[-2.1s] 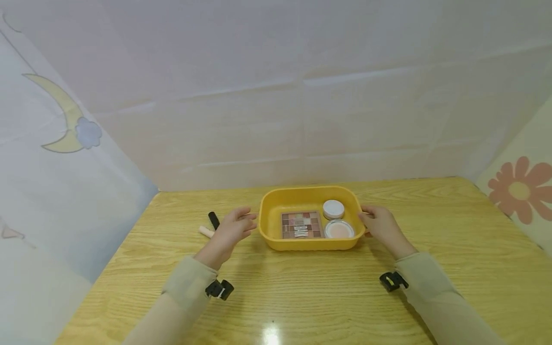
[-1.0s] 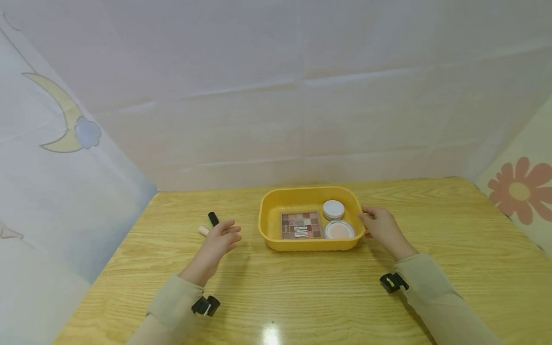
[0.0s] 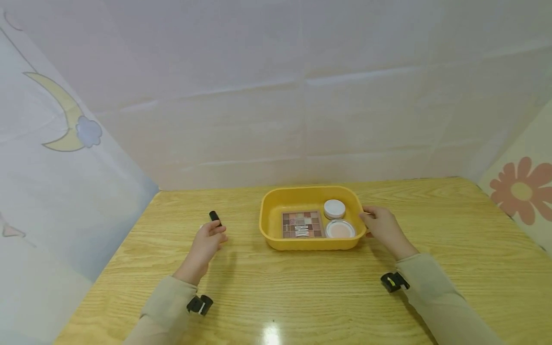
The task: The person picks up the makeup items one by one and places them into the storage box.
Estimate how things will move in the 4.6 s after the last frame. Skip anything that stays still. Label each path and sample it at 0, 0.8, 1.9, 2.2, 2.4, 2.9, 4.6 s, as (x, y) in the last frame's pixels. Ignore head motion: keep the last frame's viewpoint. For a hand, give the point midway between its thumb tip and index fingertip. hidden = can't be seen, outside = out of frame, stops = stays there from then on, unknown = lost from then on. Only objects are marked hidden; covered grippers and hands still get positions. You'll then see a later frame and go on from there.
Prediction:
left hand: (225, 228) (218, 226) (211, 216) (212, 215) (213, 215) (217, 217) (225, 220)

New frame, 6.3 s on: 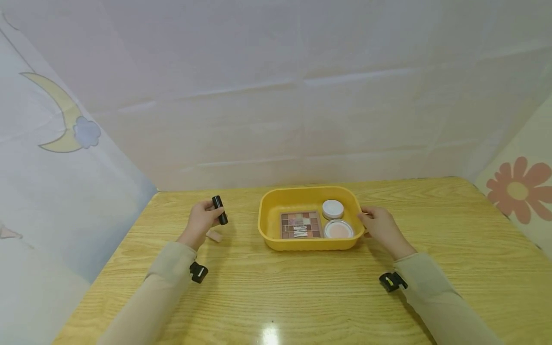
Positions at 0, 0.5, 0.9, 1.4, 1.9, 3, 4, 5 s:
black lipstick tube: (220, 210) (226, 212) (226, 213) (230, 213) (238, 214) (252, 206) (263, 204) hidden
left hand: (223, 205) (230, 208) (231, 208) (234, 209) (242, 209) (258, 200) (273, 198) unknown

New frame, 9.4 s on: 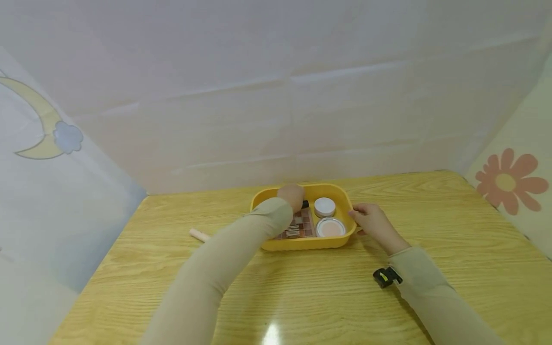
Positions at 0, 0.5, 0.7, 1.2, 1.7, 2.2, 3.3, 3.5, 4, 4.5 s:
left hand: (306, 203) (310, 203) (311, 202) (313, 204) (313, 201) (310, 204) (305, 208) (302, 210) (297, 210) (290, 212)

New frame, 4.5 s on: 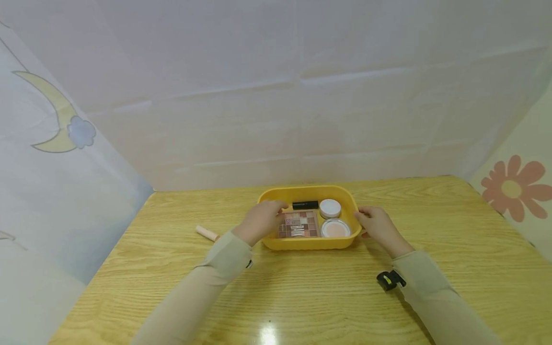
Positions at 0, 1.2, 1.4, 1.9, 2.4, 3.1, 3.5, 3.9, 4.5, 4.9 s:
left hand: (293, 212) (276, 220) (274, 221) (267, 222) (260, 224) (253, 227) (246, 228) (242, 228) (232, 229) (229, 231)

